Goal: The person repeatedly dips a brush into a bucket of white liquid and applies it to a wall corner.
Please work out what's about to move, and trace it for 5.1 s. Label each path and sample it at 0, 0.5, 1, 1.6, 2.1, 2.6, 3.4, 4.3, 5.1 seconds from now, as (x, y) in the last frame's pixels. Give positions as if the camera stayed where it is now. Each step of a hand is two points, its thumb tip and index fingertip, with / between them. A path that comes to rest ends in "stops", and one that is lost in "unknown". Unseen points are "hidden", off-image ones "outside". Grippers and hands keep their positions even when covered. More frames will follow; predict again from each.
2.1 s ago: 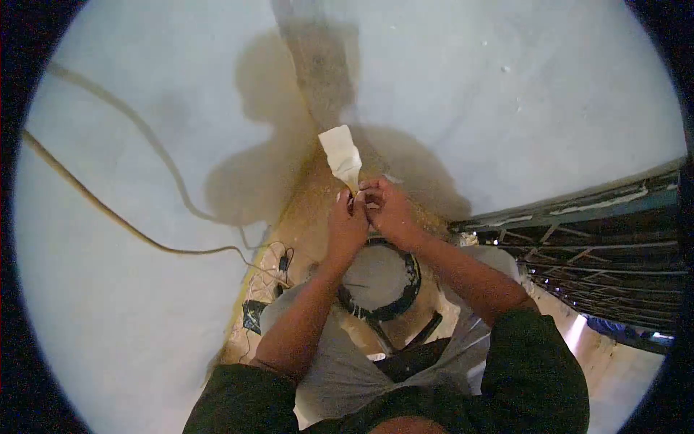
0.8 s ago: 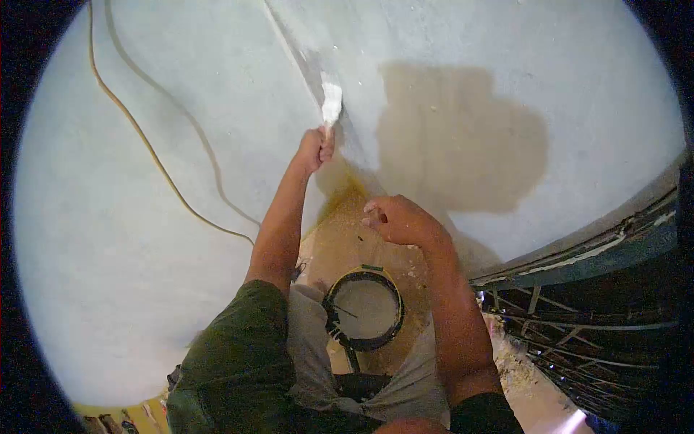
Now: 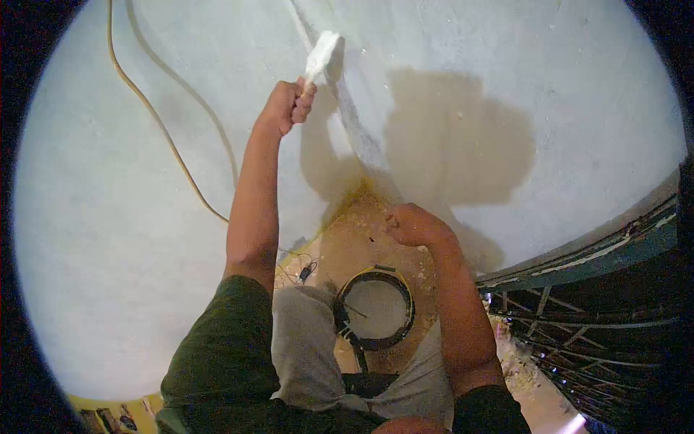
white paintbrush with red-tipped handle: (316, 64) (367, 178) (333, 101) (371, 179) (363, 140) (373, 194) (366, 167) (375, 170) (359, 163)
left hand: (306, 85)/(311, 94) (360, 185)/(355, 190) (327, 120)/(333, 127) (361, 189)/(360, 190) (354, 154)/(354, 161) (363, 207)/(358, 208) (361, 177)/(359, 180) (370, 180)/(372, 185) (347, 165)/(347, 177)
right hand: (387, 230)/(389, 221) (385, 233)/(388, 225) (387, 234)/(394, 230) (396, 235)/(403, 232) (405, 238)/(410, 233) (403, 238)/(410, 234) (395, 239)/(400, 229) (398, 238)/(403, 234) (399, 234)/(405, 230)

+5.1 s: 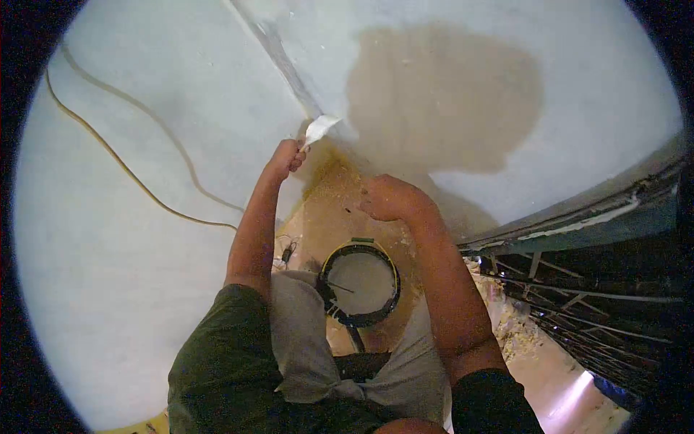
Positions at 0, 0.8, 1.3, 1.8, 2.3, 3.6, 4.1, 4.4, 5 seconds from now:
white paintbrush with red-tipped handle: (314, 133) (347, 177) (296, 106) (318, 163) (296, 145) (208, 51) (330, 150) (217, 58) (323, 164)
left hand: (302, 138)/(304, 150) (341, 177)/(338, 183) (296, 127)/(302, 133) (331, 192)/(338, 193) (265, 180)/(270, 172) (242, 183)/(246, 172) stops
right hand: (363, 206)/(371, 200) (384, 207)/(393, 200) (374, 210)/(381, 200) (318, 196)/(325, 205) (285, 160)/(286, 176) (205, 78)/(204, 86) (311, 161)/(314, 166) (207, 73)/(205, 83) (301, 164)/(305, 166)

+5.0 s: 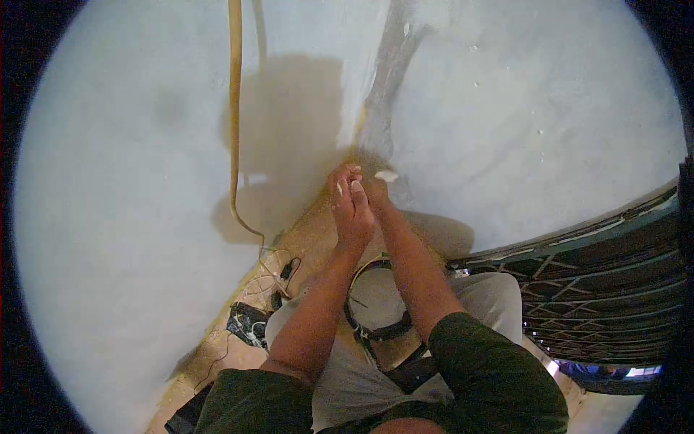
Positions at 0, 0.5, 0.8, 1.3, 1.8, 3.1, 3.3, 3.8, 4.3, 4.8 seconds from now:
white paintbrush with red-tipped handle: (383, 176) (415, 78) (395, 175) (404, 135) (399, 196) (483, 182) (534, 158) (445, 208) (485, 183) (462, 140)
left hand: (356, 182)/(358, 171) (355, 181)/(356, 170) (356, 181)/(359, 171) (363, 181)/(365, 170) (370, 180)/(372, 169) (402, 191)/(412, 194) (406, 194)/(414, 196) (401, 194)/(410, 196) (403, 197)/(411, 199) (397, 193)/(406, 194)
right hand: (358, 172)/(359, 175) (385, 95)/(384, 97) (373, 179)/(376, 180) (389, 156)/(389, 161) (387, 205)/(390, 204) (481, 186)/(472, 194) (527, 172)/(510, 180) (431, 217)/(428, 222) (479, 185)/(468, 199) (455, 155)/(448, 165)

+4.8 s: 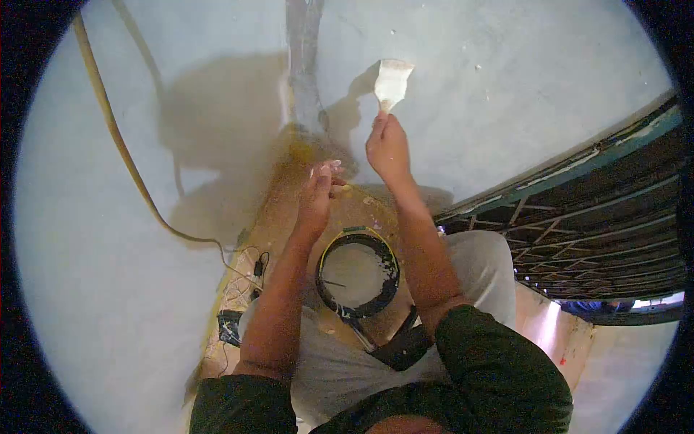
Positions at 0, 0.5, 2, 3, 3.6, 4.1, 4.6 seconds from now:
white paintbrush with red-tipped handle: (388, 94) (355, 140) (347, 69) (302, 57) outside (329, 175) (362, 274)
left hand: (325, 167)/(339, 166) (310, 163)/(323, 159) (301, 165)/(310, 154) (295, 165)/(305, 156) (286, 167)/(295, 156) (289, 170)/(294, 164) (342, 236)/(335, 236)
right hand: (382, 112)/(380, 125) (344, 149)/(344, 155) (349, 74)/(355, 78) (285, 69)/(287, 79) (290, 19)/(291, 28) (345, 180)/(350, 194) (364, 278)/(372, 281)

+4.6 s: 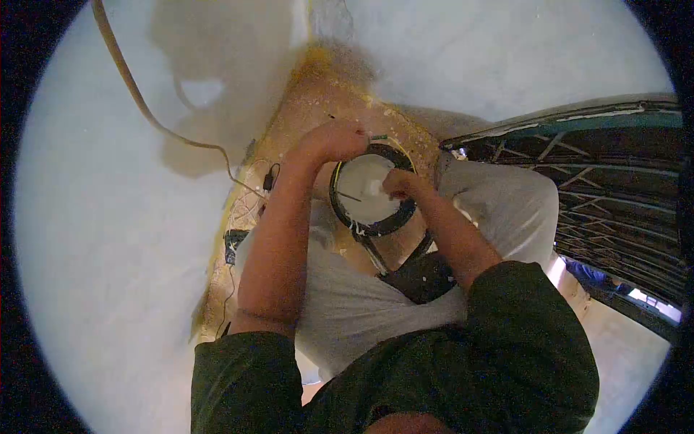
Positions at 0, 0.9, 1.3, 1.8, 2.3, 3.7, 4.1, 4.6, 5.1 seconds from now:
white paintbrush with red-tipped handle: (380, 188) (371, 178) (371, 180) (355, 203) (351, 206) (377, 169) (367, 77) (341, 19) (340, 18)
left hand: (365, 137)/(356, 138) (350, 151)/(343, 150) (355, 147)/(343, 147) (354, 146)/(344, 147) (350, 148)/(341, 146) (326, 139)/(321, 141) (343, 126)/(344, 121) (351, 72)/(351, 52) (358, 54)/(360, 47)
right hand: (381, 193)/(389, 196) (371, 180)/(374, 183) (368, 183)/(371, 188) (357, 201)/(361, 202) (359, 179)/(363, 184) (394, 176)/(391, 179) (368, 100)/(362, 97) (352, 52)/(353, 45) (399, 107)/(398, 99)

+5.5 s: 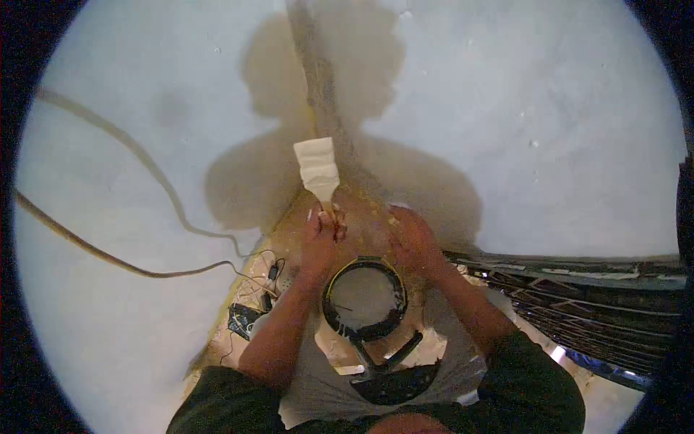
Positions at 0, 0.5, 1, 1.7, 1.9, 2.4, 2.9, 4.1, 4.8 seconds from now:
white paintbrush with red-tipped handle: (322, 184) (322, 160) (291, 138) outside outside (251, 9) outside (303, 125) (308, 48)
left hand: (327, 210)/(339, 209) (320, 182)/(332, 186) (283, 159)/(297, 169) (224, 29)/(246, 37) outside/(254, 1) (231, 47)/(228, 57) outside/(236, 5) (295, 128)/(292, 132) (297, 87)/(293, 97)
right hand: (390, 237)/(390, 210) (398, 243)/(392, 221) (403, 265)/(398, 242) unknown

